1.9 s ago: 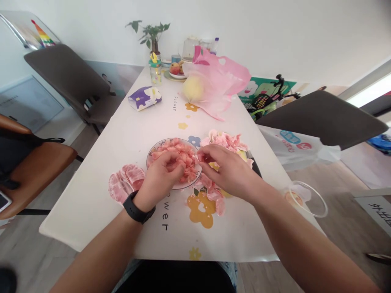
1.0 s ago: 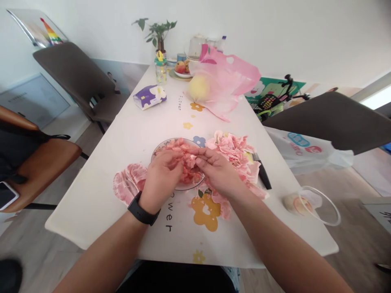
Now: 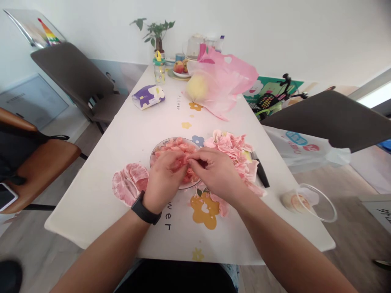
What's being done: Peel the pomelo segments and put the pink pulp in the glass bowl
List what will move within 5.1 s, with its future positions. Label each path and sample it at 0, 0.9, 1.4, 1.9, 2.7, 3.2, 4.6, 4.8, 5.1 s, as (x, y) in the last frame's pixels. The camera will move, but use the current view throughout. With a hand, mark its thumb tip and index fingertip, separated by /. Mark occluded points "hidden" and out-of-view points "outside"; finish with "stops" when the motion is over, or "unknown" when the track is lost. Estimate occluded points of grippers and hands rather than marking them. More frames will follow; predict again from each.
pink pomelo segment: (185, 163) (189, 167) (191, 167) (191, 165) (190, 167) (190, 167) (190, 168) (192, 167) (189, 167)
left hand: (185, 163)/(186, 156) (186, 166)/(193, 165) (190, 167)/(192, 160) (186, 168)/(195, 162) (190, 169)/(191, 162) (187, 169)/(192, 164) (189, 170)/(193, 163) (190, 170)/(196, 163) (188, 167)/(190, 158)
right hand: (190, 160)/(187, 169) (191, 169)/(194, 171) (197, 169)/(196, 173) (195, 169)/(197, 168) (196, 168)/(196, 173) (195, 169)/(197, 174) (195, 170)/(196, 172) (197, 171)/(197, 172) (195, 170)/(190, 157)

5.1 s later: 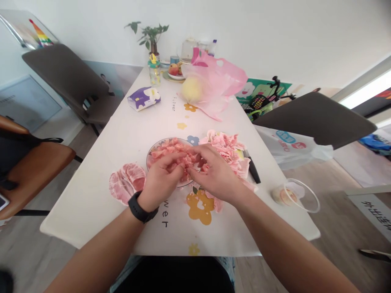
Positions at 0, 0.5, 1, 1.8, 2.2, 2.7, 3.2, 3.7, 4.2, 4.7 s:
pink pomelo segment: (184, 165) (183, 169) (173, 162) (176, 167) (176, 158) (180, 160) (183, 164) (183, 166) (183, 175) (161, 161)
left hand: (184, 165)/(185, 157) (189, 164)/(181, 164) (178, 162)/(177, 158) unknown
right hand: (190, 168)/(184, 156) (190, 166)/(195, 171) (192, 161)/(191, 164) (183, 156)/(177, 152) (184, 152)/(185, 165) (183, 160)/(186, 166) (188, 162)/(192, 169) (189, 167)/(195, 173) (193, 167)/(201, 173) (214, 151)/(219, 161)

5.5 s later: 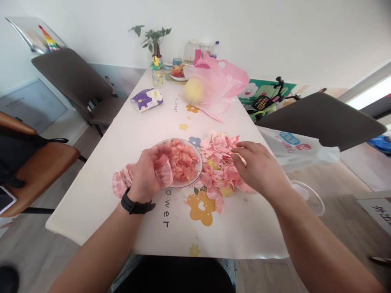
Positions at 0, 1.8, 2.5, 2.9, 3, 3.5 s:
pink pomelo segment: (162, 169) (176, 156) (178, 158) (177, 157) (180, 157) (180, 161)
left hand: (160, 147)/(169, 150) (184, 160)/(183, 152) (181, 157)/(180, 163) (182, 158)/(183, 157) (185, 161)/(185, 158) (183, 162)/(182, 154)
right hand: (232, 155)/(227, 155) (183, 165)/(183, 168) (185, 167)/(189, 169) (181, 166)/(188, 174) (186, 166)/(193, 173) (188, 162)/(196, 167)

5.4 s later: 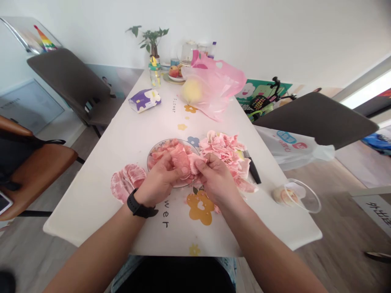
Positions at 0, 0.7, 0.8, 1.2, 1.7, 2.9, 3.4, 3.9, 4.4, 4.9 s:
pink pomelo segment: (182, 164) (184, 170) (179, 167) (182, 166) (187, 166) (191, 172) (192, 173) (195, 178) (190, 172) (183, 163)
left hand: (191, 169)/(188, 151) (190, 164)/(187, 174) (187, 161)/(181, 175) (182, 157)/(182, 171) (187, 163)/(190, 158) (197, 174)/(194, 168) (199, 175)/(196, 174) (198, 178)/(197, 174) (193, 170)/(190, 174) (187, 163)/(183, 156)

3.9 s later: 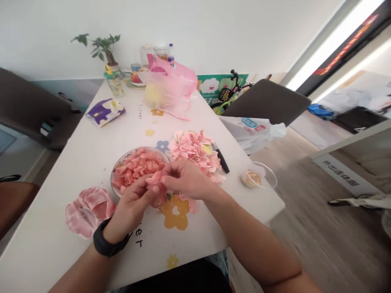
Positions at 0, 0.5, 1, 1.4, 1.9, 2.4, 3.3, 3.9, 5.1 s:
pink pomelo segment: (156, 186) (152, 180) (142, 173) (139, 173) (143, 176) (144, 176) (153, 177) (151, 183) (139, 181)
left hand: (158, 186)/(161, 181) (154, 178)/(155, 182) (146, 172)/(143, 166) (143, 170)/(140, 168) (150, 180)/(141, 169) unknown
right hand: (163, 182)/(167, 184) (175, 167)/(174, 167) (162, 168)/(163, 172) (157, 180)/(158, 180) (160, 181)/(164, 177) (161, 181)/(164, 178) (163, 176)/(166, 177) (159, 183)/(161, 184) (157, 173)/(158, 176)

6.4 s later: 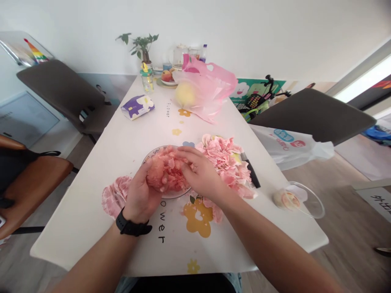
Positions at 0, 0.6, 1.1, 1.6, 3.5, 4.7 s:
pink pomelo segment: (157, 173) (158, 173) (158, 174) (168, 175) (181, 169) (180, 168)
left hand: (155, 157)/(165, 161) (157, 158)/(165, 161) (159, 158)/(167, 161) (170, 167)/(177, 177) (180, 175)/(175, 168) (176, 172)/(173, 165)
right hand: (181, 163)/(171, 156) (179, 153)/(174, 152) (196, 151)/(194, 150) (190, 167)/(185, 165) (179, 175)/(179, 161) (215, 176)/(213, 180)

